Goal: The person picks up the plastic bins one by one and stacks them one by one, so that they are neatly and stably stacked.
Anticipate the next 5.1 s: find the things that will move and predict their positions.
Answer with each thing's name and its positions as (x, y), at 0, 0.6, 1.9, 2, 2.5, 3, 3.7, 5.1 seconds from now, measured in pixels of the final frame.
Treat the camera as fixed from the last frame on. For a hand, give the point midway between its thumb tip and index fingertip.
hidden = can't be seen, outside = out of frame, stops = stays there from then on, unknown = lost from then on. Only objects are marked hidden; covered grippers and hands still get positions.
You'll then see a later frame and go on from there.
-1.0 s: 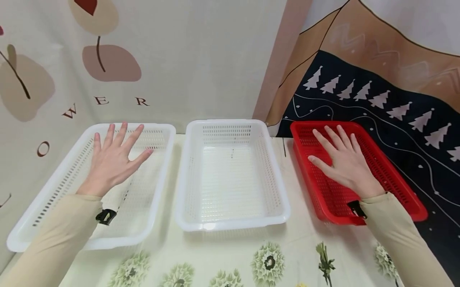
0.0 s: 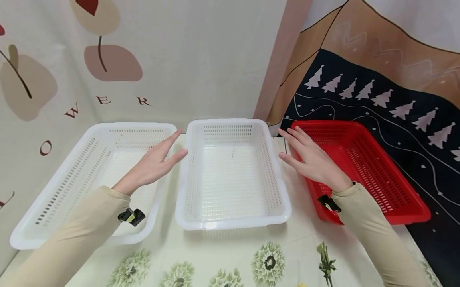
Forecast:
white perforated plastic bin: (232, 175) (232, 175) (232, 174) (231, 173) (231, 163) (232, 158) (239, 153) (282, 162)
left hand: (176, 140) (179, 146) (183, 157) (181, 155) (178, 147) (177, 139) (182, 132) (218, 143)
right hand: (275, 144) (265, 146) (269, 157) (269, 155) (271, 145) (276, 142) (290, 141) (329, 143)

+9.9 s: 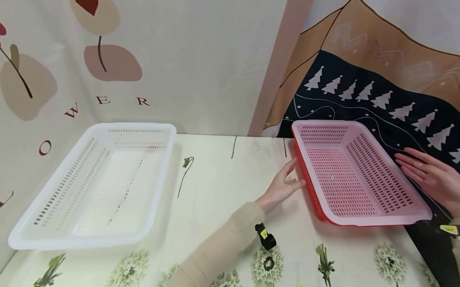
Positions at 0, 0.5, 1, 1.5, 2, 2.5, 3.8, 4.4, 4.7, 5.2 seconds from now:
left hand: (295, 169) (283, 168) (264, 170) (249, 164) (238, 151) (229, 138) (182, 129) (152, 135) (133, 139) (104, 149)
right hand: (406, 156) (392, 155) (378, 153) (361, 150) (337, 144) (315, 139) (266, 144) (235, 156) (221, 164) (200, 175)

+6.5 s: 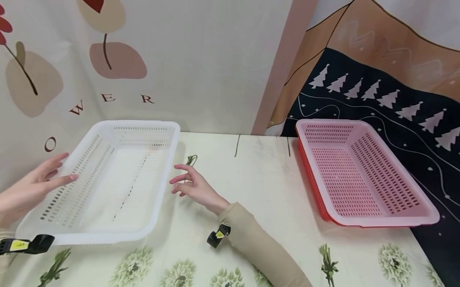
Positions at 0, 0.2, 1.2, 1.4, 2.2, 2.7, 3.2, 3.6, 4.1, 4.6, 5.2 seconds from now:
white perforated plastic bin: (112, 179) (112, 180) (130, 182) (133, 182) (148, 182) (161, 182) (176, 177) (185, 178) (199, 179) (207, 179) (213, 171)
left hand: (63, 163) (59, 166) (70, 173) (72, 174) (84, 177) (100, 174) (115, 170) (125, 168) (142, 168) (151, 165) (156, 157)
right hand: (168, 177) (164, 177) (176, 169) (180, 168) (193, 164) (205, 163) (218, 160) (228, 161) (241, 161) (249, 160) (257, 154)

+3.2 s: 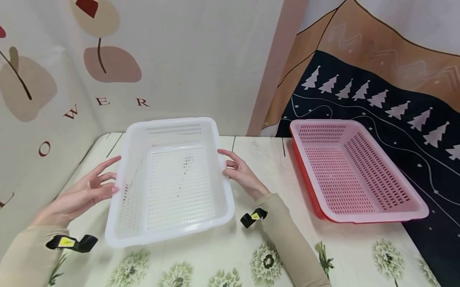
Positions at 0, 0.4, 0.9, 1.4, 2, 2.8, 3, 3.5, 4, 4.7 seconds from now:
white perforated plastic bin: (172, 179) (182, 180) (196, 181) (203, 180) (210, 172) (227, 170) (234, 170) (247, 166) (259, 163) (284, 156)
left hand: (110, 173) (121, 172) (138, 171) (147, 167) (152, 159) (167, 154) (173, 155) (185, 149) (198, 141) (223, 133)
right hand: (214, 162) (224, 162) (237, 162) (245, 161) (253, 155) (273, 153) (279, 152) (292, 148) (306, 147) (329, 138)

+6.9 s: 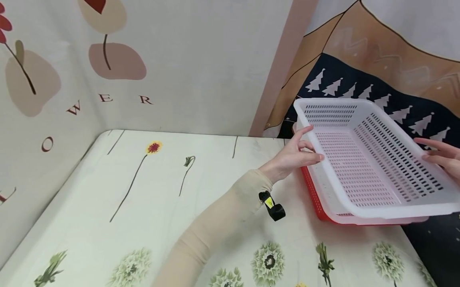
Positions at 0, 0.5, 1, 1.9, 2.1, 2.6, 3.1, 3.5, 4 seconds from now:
white perforated plastic bin: (363, 159) (364, 164) (358, 167) (349, 171) stops
left hand: (312, 141) (312, 148) (306, 153) (294, 154) (287, 152) (274, 154) (261, 160) (246, 162) (229, 161)

